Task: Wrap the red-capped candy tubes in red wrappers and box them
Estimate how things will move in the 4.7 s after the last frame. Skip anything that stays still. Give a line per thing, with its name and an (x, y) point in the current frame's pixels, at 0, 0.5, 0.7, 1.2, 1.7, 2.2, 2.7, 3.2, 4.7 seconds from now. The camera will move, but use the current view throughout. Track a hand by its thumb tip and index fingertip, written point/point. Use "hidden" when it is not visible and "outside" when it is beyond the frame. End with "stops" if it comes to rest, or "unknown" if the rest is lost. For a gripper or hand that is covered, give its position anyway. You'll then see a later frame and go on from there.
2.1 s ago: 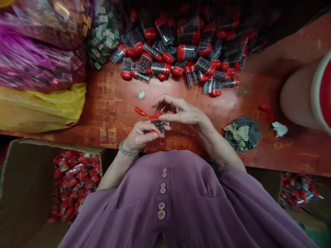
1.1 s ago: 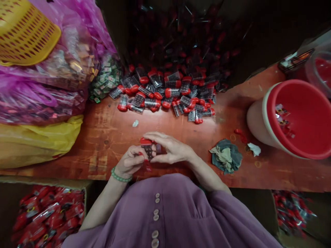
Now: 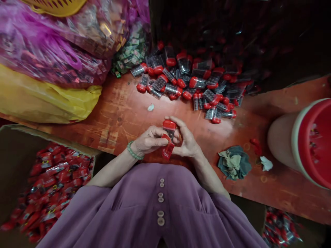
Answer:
red-capped clear candy tube: (169, 130) (172, 130) (176, 130) (179, 130) (191, 122) (186, 123) (186, 128) (190, 133) (186, 138)
red printed wrapper sleeve: (168, 149) (165, 145) (166, 145) (169, 143) (166, 133) (159, 133) (161, 133) hidden hidden
left hand: (169, 142)/(168, 147) (166, 137)/(163, 145) (170, 135)/(166, 146) (177, 134)/(174, 143) (167, 129)/(169, 130) (157, 130)/(160, 129) (160, 131)/(163, 131) (176, 147)/(180, 148) (183, 142)/(187, 144)
right hand: (163, 153)/(168, 117) (164, 152)/(170, 117) (164, 149)/(173, 119) (165, 146)/(177, 119) (199, 134)/(184, 107) (201, 115)/(186, 110) (201, 121)/(190, 126) (198, 125)/(195, 131) (191, 133)/(187, 125)

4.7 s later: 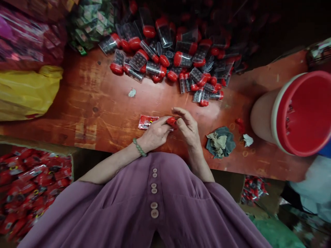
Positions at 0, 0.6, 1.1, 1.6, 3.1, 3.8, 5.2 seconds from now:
red-capped clear candy tube: (173, 123) (173, 125) (172, 135) (174, 134) (172, 129) (176, 134) (170, 141)
red printed wrapper sleeve: hidden hidden hidden hidden (173, 143) (160, 133) (161, 143)
left hand: (170, 129)/(175, 130) (170, 131)/(175, 131) (169, 135)/(174, 129) (169, 134)/(177, 129) (175, 143)/(173, 145) (165, 139)/(167, 133) (164, 143)/(165, 143)
right hand: (177, 118)/(173, 109) (176, 122)/(174, 120) (173, 136)/(174, 136) (174, 120)/(174, 125) (172, 130)/(169, 128) (177, 137)/(171, 128) (170, 141)/(164, 140)

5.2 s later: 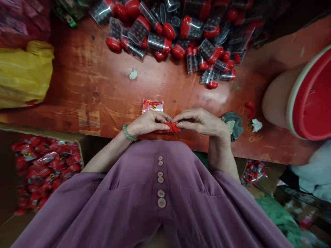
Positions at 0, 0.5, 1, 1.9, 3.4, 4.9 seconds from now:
red-capped clear candy tube: (177, 125) (176, 122) (172, 124) (172, 120) (171, 103) (166, 95)
red printed wrapper sleeve: (168, 128) (166, 130) (162, 128) (162, 118) (158, 84) (159, 86)
left hand: (170, 129)/(171, 129) (170, 132)/(169, 132) (169, 129)/(169, 130) (164, 121)/(169, 120) (168, 98)/(166, 97) (170, 92)/(167, 97)
right hand: (177, 126)/(170, 125) (172, 127)/(166, 124) (169, 121)/(163, 122) (174, 113)/(170, 114) (169, 112)/(170, 89) (164, 106)/(167, 82)

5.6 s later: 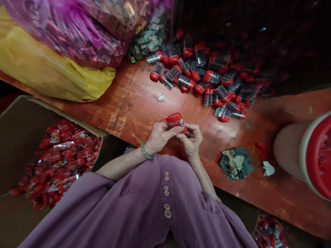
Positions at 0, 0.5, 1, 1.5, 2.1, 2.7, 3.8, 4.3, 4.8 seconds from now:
red-capped clear candy tube: (176, 124) (158, 129) hidden hidden hidden hidden hidden hidden hidden
red printed wrapper sleeve: (175, 123) (158, 128) hidden hidden hidden hidden hidden hidden hidden
red-capped clear candy tube: (187, 82) (187, 82) (187, 82) (187, 82) (184, 80) (192, 111) (186, 135) (180, 136) (173, 124)
red printed wrapper sleeve: hidden hidden (168, 125) (175, 125) (172, 125) (173, 125) (170, 131) (168, 137) (163, 120)
left hand: (182, 127)/(182, 130) (162, 137)/(164, 133) (131, 157)/(135, 144) (168, 131)/(177, 128) (170, 129)/(171, 131) (170, 126)/(171, 130) (175, 134)/(176, 133) (175, 138)/(177, 134) (160, 123)/(165, 116)
right hand: (175, 133)/(181, 126) (161, 146)/(166, 132) (173, 135)/(172, 127) (175, 133)/(170, 131) (183, 82)/(182, 80) (190, 112)/(193, 108) (188, 137)/(186, 134) (180, 139)/(171, 135) (175, 130)/(172, 120)

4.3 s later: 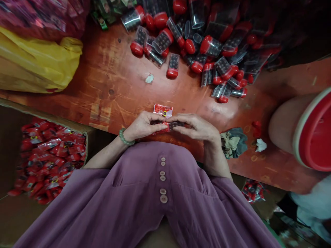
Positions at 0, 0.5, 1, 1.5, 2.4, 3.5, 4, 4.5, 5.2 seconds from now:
red-capped clear candy tube: (174, 125) (164, 113) (165, 111) (164, 108) (160, 110) (160, 111) (123, 131) hidden hidden
red printed wrapper sleeve: (161, 127) (153, 108) (152, 98) (153, 93) (152, 94) (160, 110) (124, 130) hidden hidden
left hand: (169, 127)/(171, 123) (148, 114)/(155, 103) (161, 108)/(161, 108) (162, 103)/(164, 104) (157, 104)/(163, 107) (169, 117)/(170, 118) (136, 136)/(138, 131) unknown
right hand: (174, 129)/(165, 124) (168, 119)/(163, 108) (166, 119)/(164, 103) (165, 115)/(166, 97) (162, 117)/(164, 102) (160, 124)/(173, 115) (138, 147)/(146, 132) (165, 121)/(164, 114) (179, 103)/(169, 101)

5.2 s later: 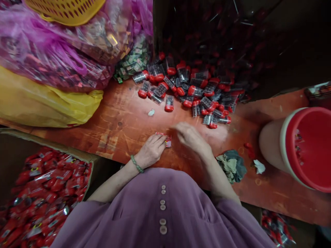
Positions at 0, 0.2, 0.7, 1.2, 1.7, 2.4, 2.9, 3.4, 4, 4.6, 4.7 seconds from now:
red-capped clear candy tube: (169, 103) (169, 104) (169, 121) (178, 134) (191, 152) (182, 154) (179, 152) (167, 137) (167, 137) (165, 136) (165, 136)
red printed wrapper sleeve: (164, 140) (165, 140) (165, 141) (166, 140) (172, 144) (170, 152) (171, 150) (156, 130) (156, 123) stops
left hand: (163, 146)/(168, 143) (164, 146)/(167, 144) (165, 144)/(166, 145) (167, 142)/(166, 143) (172, 146)/(173, 144) (171, 155)/(175, 151) (170, 152)/(176, 151) (164, 139)/(164, 136) (163, 131)/(163, 130) stops
right hand: (176, 131)/(167, 129) (175, 107)/(166, 102) (165, 124)/(163, 116) unknown

